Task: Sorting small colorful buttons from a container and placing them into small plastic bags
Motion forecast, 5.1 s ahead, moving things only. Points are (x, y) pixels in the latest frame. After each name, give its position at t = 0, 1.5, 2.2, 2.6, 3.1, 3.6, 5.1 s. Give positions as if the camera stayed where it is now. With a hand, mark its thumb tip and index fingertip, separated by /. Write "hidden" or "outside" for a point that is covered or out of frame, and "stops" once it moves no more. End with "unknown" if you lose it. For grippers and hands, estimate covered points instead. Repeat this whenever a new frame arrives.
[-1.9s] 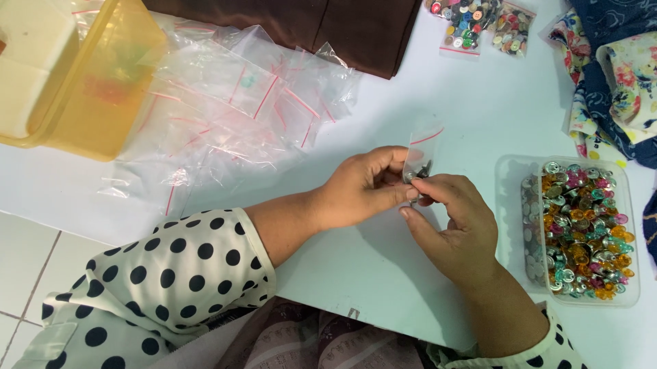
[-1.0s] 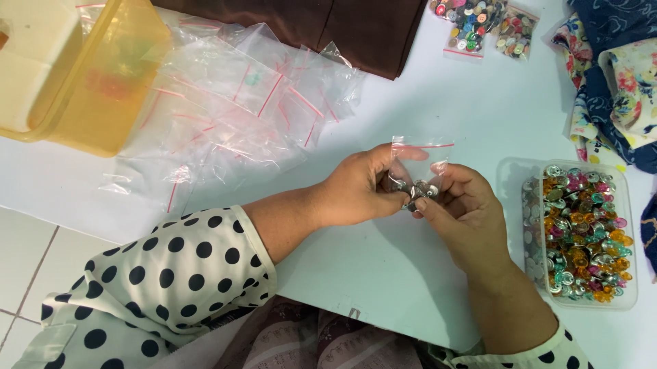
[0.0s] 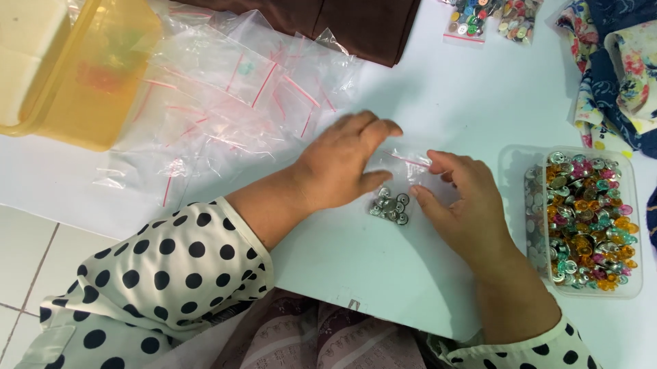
small zip bag of silver buttons: (399, 189) (396, 193) (397, 199) (393, 196) (392, 196) (398, 197) outside
left hand: (384, 176)/(395, 128) (369, 211)/(379, 201) (392, 199)/(376, 192) (390, 171)/(392, 160) (393, 166)/(387, 163) (381, 158)/(388, 164) (50, 143)/(44, 140)
right hand: (415, 190)/(433, 155) (406, 193)/(409, 184) (429, 179)/(421, 173) (416, 174)/(418, 168) (422, 176)/(421, 174) (432, 176)/(427, 177) (97, 1)/outside

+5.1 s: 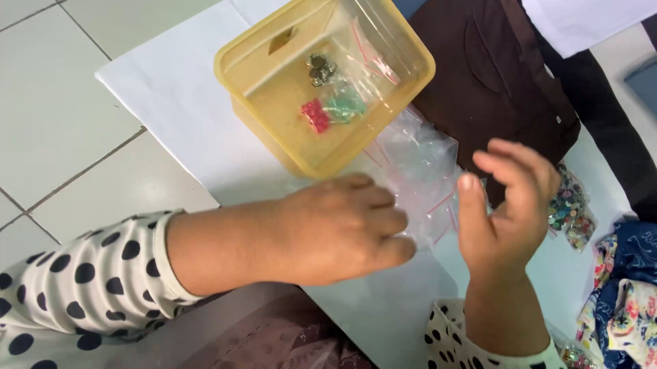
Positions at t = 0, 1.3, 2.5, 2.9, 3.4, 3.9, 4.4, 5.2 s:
left hand: (393, 241)/(398, 243) outside outside outside outside outside outside outside
right hand: (472, 174)/(478, 159) outside outside outside outside outside outside outside

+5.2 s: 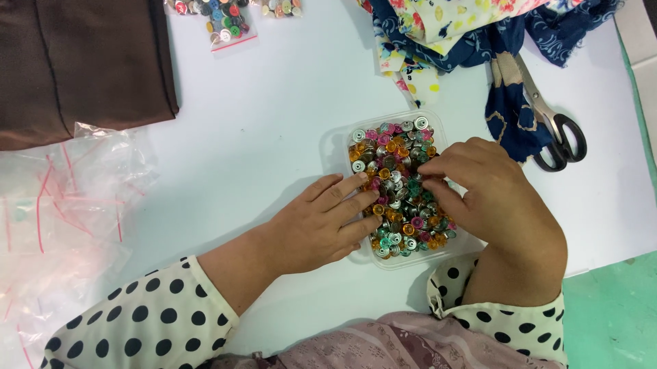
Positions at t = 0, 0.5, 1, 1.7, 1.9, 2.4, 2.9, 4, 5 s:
orange button: hidden hidden hidden hidden hidden hidden hidden (273, 274) (255, 245)
left hand: (360, 242)/(374, 221) (365, 238)/(377, 221) (370, 230)/(380, 220) (369, 230)/(381, 226) (354, 229)/(383, 227) (394, 215)/(401, 207) (391, 212)/(388, 214) (253, 262)/(246, 258) (295, 259)/(291, 254)
right hand: (426, 180)/(419, 174) (412, 190)/(422, 165) (399, 222)/(401, 212) (429, 180)/(418, 173) (410, 202)/(411, 184) (414, 191)/(410, 177) (412, 196)/(417, 190) (272, 270)/(269, 268) (416, 229)/(409, 223)

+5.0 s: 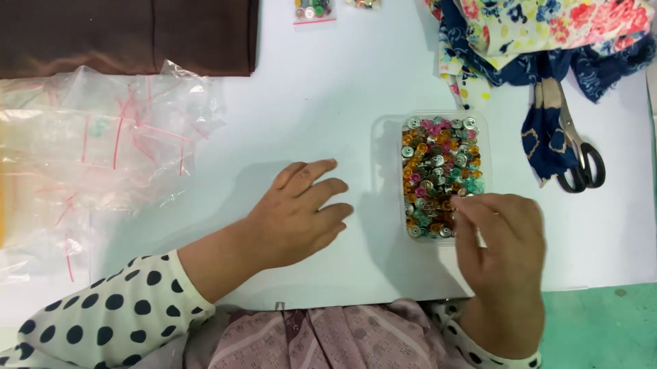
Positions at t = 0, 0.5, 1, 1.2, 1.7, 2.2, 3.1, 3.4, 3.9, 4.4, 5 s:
orange button: (304, 203) (293, 192) stops
left hand: (343, 219)/(344, 212) (416, 263)/(419, 230) (406, 260)/(419, 228) (415, 256)/(422, 223) (447, 192)/(432, 193) (450, 202)/(439, 188) (444, 233)/(452, 163) (438, 224)/(435, 147) (430, 230)/(424, 141) (429, 226)/(429, 147) (427, 222)/(436, 155)
right hand: (462, 208)/(458, 201) (490, 239)/(460, 230) (516, 204)/(491, 195) (486, 204)/(476, 196) (450, 197)/(458, 190) (459, 198)/(466, 184) (494, 187)/(489, 175) (502, 148)/(489, 137) (462, 153)/(439, 136) (507, 147)/(487, 143) (449, 174)/(454, 154)

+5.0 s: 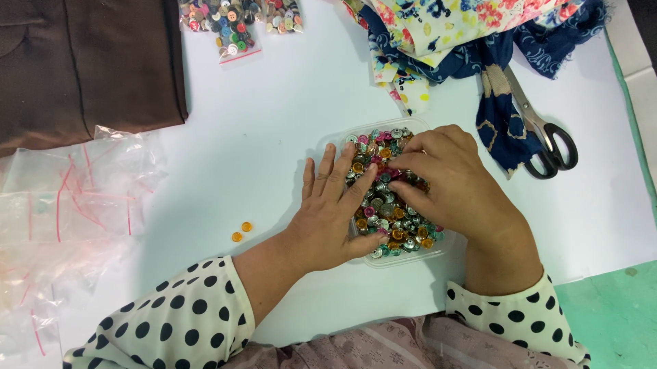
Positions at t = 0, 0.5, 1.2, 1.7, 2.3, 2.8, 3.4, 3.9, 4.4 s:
left hand: (383, 236)/(374, 168) (383, 234)/(372, 165) (384, 235)/(372, 166) (386, 234)/(378, 173) (391, 236)/(379, 174) (389, 236)/(377, 173) (349, 203)/(369, 188) (360, 210)/(357, 206) (368, 215)/(366, 202)
right hand: (390, 186)/(390, 164) (414, 172)/(413, 157) (398, 191)/(400, 167) (395, 221)/(399, 202) (424, 323)/(410, 334) (439, 324)/(449, 279) (394, 193)/(395, 193) (399, 207)/(392, 203) (401, 193)/(395, 188)

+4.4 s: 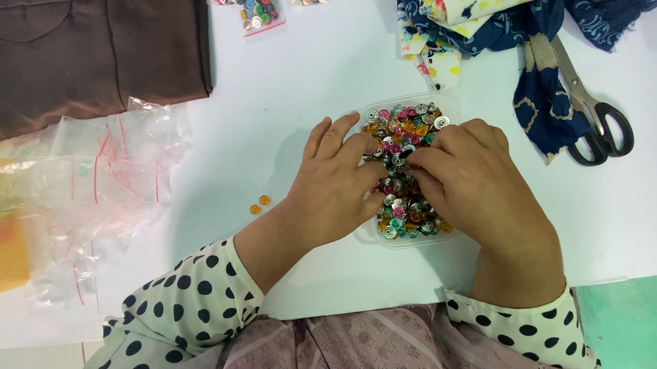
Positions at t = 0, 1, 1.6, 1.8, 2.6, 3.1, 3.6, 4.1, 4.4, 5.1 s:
orange button: hidden hidden hidden hidden (265, 242) (265, 210) (262, 212) hidden hidden hidden
left hand: (381, 191)/(380, 177) (367, 164)/(378, 154) (361, 167)/(365, 176) (364, 164)/(371, 168) (223, 194)/(231, 194) (240, 201)/(242, 200) (238, 197)/(240, 196) (315, 222)/(312, 216) (365, 196)/(360, 186) (398, 205)/(398, 184)
right hand: (418, 169)/(411, 162) (429, 157)/(426, 149) (425, 159)/(425, 148) (425, 158)/(424, 148) (268, 245)/(262, 237) (268, 215)/(267, 201) (263, 216)/(263, 204) (349, 229)/(341, 223) (478, 164)/(466, 158) (442, 178)/(451, 165)

